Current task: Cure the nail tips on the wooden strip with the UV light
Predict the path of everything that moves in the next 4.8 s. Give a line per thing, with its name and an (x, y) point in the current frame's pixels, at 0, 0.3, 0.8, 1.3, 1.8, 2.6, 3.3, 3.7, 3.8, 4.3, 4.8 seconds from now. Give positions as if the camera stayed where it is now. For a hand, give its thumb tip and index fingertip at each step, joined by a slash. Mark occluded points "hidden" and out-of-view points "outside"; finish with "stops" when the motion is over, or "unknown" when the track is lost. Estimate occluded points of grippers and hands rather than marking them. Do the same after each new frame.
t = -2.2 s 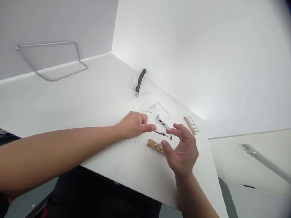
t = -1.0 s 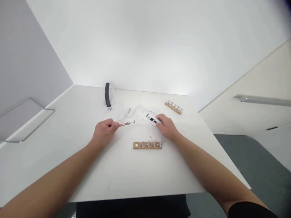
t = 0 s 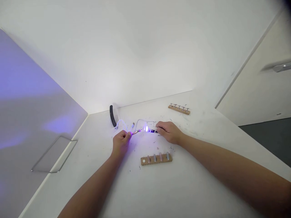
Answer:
left hand: (130, 132)/(126, 140) (130, 133)/(126, 140) (131, 134)/(128, 141) (127, 132)/(126, 141) (127, 135)/(127, 144) (132, 139)/(132, 143) stops

